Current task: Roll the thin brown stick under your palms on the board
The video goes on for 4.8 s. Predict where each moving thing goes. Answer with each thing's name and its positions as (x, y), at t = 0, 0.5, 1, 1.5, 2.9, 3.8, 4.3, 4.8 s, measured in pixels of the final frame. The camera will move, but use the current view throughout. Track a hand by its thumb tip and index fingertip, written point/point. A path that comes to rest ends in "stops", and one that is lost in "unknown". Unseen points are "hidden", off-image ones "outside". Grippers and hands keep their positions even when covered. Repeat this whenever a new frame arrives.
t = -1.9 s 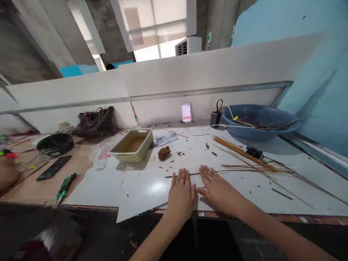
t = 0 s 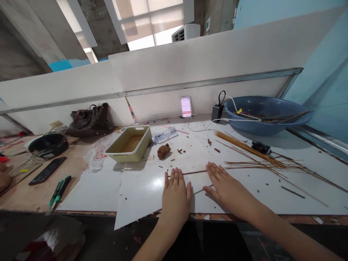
left hand: (187, 183)/(182, 170) (186, 182)/(179, 170) (185, 182)/(179, 169) (182, 181)/(177, 169) (179, 177)/(171, 166) (177, 191)/(171, 177) (175, 190)/(170, 176) (173, 188)/(170, 173)
right hand: (204, 188)/(205, 165) (206, 187)/(205, 165) (206, 188)/(206, 166) (206, 185)/(206, 164) (206, 181)/(206, 160) (215, 198)/(213, 173) (215, 195)/(213, 171) (214, 193)/(212, 168)

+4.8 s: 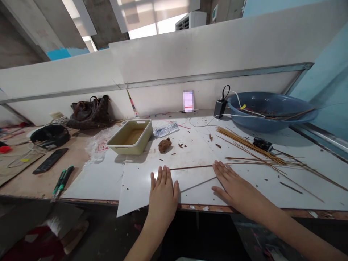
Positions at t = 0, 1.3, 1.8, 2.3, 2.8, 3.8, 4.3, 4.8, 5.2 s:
left hand: (174, 181)/(170, 167) (190, 175)/(186, 163) (186, 174)/(180, 163) (183, 175)/(180, 163) (182, 174)/(177, 163) (178, 174)/(175, 163) (178, 174)/(174, 163) (177, 180)/(175, 168) (177, 187)/(174, 171)
right hand: (213, 187)/(212, 163) (196, 183)/(196, 162) (196, 179)/(199, 162) (198, 180)/(198, 160) (197, 179)/(199, 160) (200, 178)/(203, 159) (201, 177)/(203, 157) (206, 185)/(205, 162) (207, 188)/(207, 165)

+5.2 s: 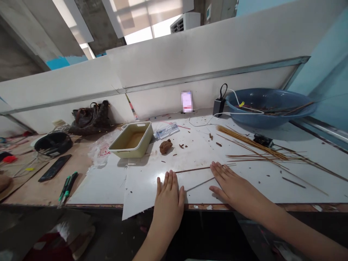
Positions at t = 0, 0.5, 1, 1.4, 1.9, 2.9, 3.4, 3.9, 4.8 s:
thin brown coated stick: (196, 169) (196, 169) (198, 167) (196, 164) (197, 165) (195, 156) stops
left hand: (180, 187)/(177, 172) (179, 187)/(175, 173) (199, 181)/(197, 166) (198, 176)/(193, 163) (200, 172)/(195, 157) (202, 173)/(202, 158) (203, 184)/(192, 163) (200, 177)/(188, 160) (198, 173)/(189, 155)
right hand: (210, 186)/(209, 164) (213, 191)/(212, 166) (200, 187)/(198, 165) (199, 180)/(198, 162) (203, 176)/(195, 160) (200, 155)/(195, 156) (199, 168)/(191, 159) (197, 172)/(192, 156) (205, 154)/(199, 148)

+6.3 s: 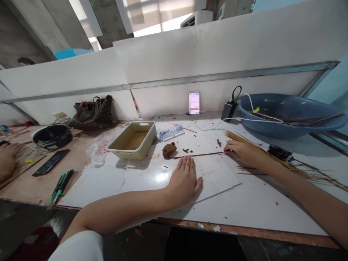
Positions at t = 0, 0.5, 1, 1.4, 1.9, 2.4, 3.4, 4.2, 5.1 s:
left hand: (201, 178)/(194, 159) (202, 179)/(197, 160) (202, 180)/(198, 159) (202, 179)/(196, 161) (199, 172)/(193, 156) (198, 172)/(190, 158) (197, 176)/(187, 161) (194, 174)/(182, 160) (196, 178)/(184, 164)
right hand: (224, 152)/(225, 155) (225, 152)/(226, 157) (229, 150)/(229, 154) (224, 152)/(225, 156) (205, 166)/(199, 153) (201, 172)/(197, 156) (204, 173)/(201, 158) (205, 171)/(203, 157) (206, 173)/(204, 154)

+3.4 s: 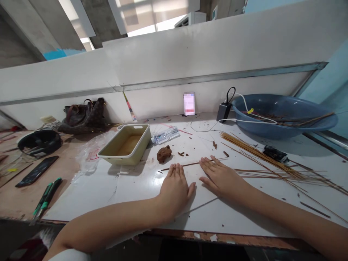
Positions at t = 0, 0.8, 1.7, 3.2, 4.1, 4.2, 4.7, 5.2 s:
left hand: (193, 181)/(183, 165) (191, 179)/(178, 164) (192, 183)/(180, 168) (187, 179)/(173, 168) (186, 179)/(174, 169) (186, 179)/(175, 168) (193, 180)/(180, 165) (199, 186)/(189, 168)
right hand: (201, 178)/(197, 162) (202, 176)/(200, 160) (202, 178)/(201, 158) (204, 175)/(203, 157) (205, 177)/(204, 158) (205, 177)/(205, 159) (204, 179)/(205, 161) (199, 186)/(195, 165)

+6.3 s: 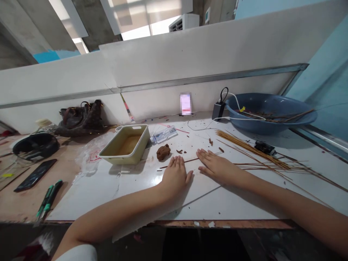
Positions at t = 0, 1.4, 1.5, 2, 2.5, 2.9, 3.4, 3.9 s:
left hand: (192, 174)/(183, 161) (190, 178)/(179, 164) (192, 182)/(180, 167) (192, 183)/(181, 167) (190, 178)/(179, 163) (190, 179)/(179, 165) (187, 175)/(176, 163) (186, 175)/(175, 163)
right hand: (198, 172)/(195, 156) (201, 174)/(201, 157) (202, 177)/(202, 160) (203, 178)/(202, 160) (202, 174)/(201, 157) stops

